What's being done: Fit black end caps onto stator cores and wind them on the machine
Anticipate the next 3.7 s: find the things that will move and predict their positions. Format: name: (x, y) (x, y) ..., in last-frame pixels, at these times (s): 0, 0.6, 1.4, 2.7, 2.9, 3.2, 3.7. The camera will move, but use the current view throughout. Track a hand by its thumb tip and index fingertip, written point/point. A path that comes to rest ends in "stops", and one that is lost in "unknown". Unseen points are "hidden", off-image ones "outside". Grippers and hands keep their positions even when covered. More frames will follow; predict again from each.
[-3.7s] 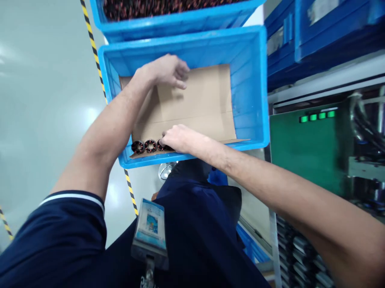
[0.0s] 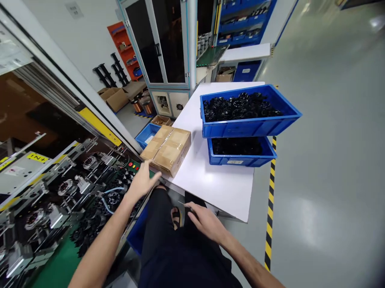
brown cardboard box: (167, 150) (172, 151) (180, 152) stops
thin metal cutting blade: (185, 207) (199, 192) (176, 131) hidden hidden (190, 175) (185, 159)
left hand: (160, 173)/(155, 163) (157, 150)/(150, 152) (173, 161)/(162, 152) (167, 157)/(165, 155) (168, 157)/(166, 156) (173, 156)/(167, 154) (179, 154)/(167, 148)
right hand: (189, 213)/(183, 211) (200, 192)/(196, 191) (178, 130)/(178, 132) (174, 152)/(177, 146) (180, 168)/(184, 162) (186, 178)/(189, 174) (182, 163)/(185, 161)

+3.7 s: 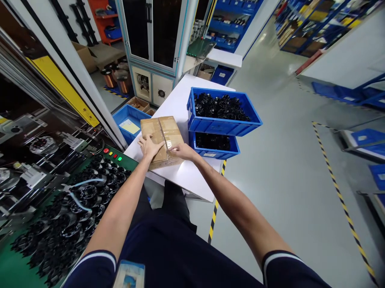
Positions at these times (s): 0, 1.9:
thin metal cutting blade: (171, 150) (180, 196)
right hand: (168, 154)/(170, 152) (185, 199)/(179, 197)

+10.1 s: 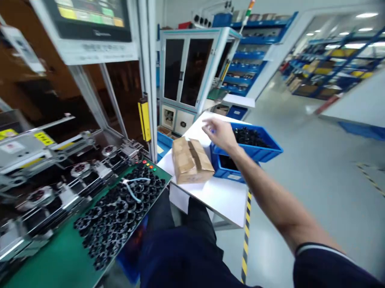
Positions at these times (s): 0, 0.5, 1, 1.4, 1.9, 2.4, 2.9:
brown cardboard box: (192, 161) (204, 152) (199, 152) (197, 153) stops
right hand: (201, 127)/(201, 124) (216, 159)/(219, 158) (221, 155)/(220, 154) (208, 157)/(208, 149) (220, 159)/(222, 157) (228, 158)/(231, 155) (208, 164)/(208, 162)

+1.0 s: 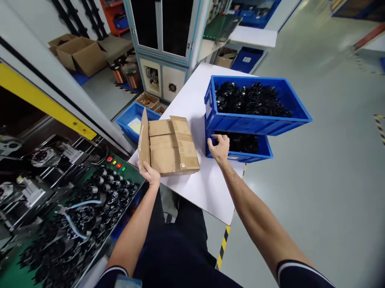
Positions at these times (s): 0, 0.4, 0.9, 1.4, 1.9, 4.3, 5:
left hand: (144, 158)/(140, 156) (134, 158)/(130, 157) (216, 167)/(216, 150) (218, 170)/(214, 150) (186, 151)/(186, 147) unknown
right hand: (209, 139)/(209, 136) (189, 147)/(191, 134) (207, 146)/(210, 141) (220, 140)/(224, 135) (192, 153)/(193, 147) (203, 155)/(203, 145) (195, 151)/(193, 147)

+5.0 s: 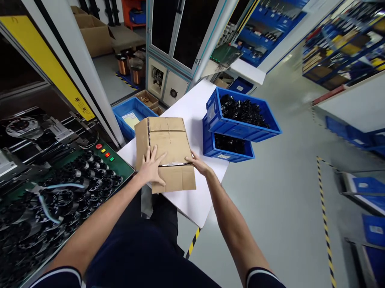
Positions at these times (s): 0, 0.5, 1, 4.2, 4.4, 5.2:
clear plastic liner bag: hidden hidden hidden (167, 140) (172, 139) (194, 133)
left hand: (164, 182)/(165, 152) (158, 171)/(167, 152) (158, 168)/(168, 153) (143, 207)/(145, 198) (155, 188)/(156, 184) (195, 164)/(196, 164)
right hand: (186, 154)/(184, 151) (175, 125)/(177, 121) unknown

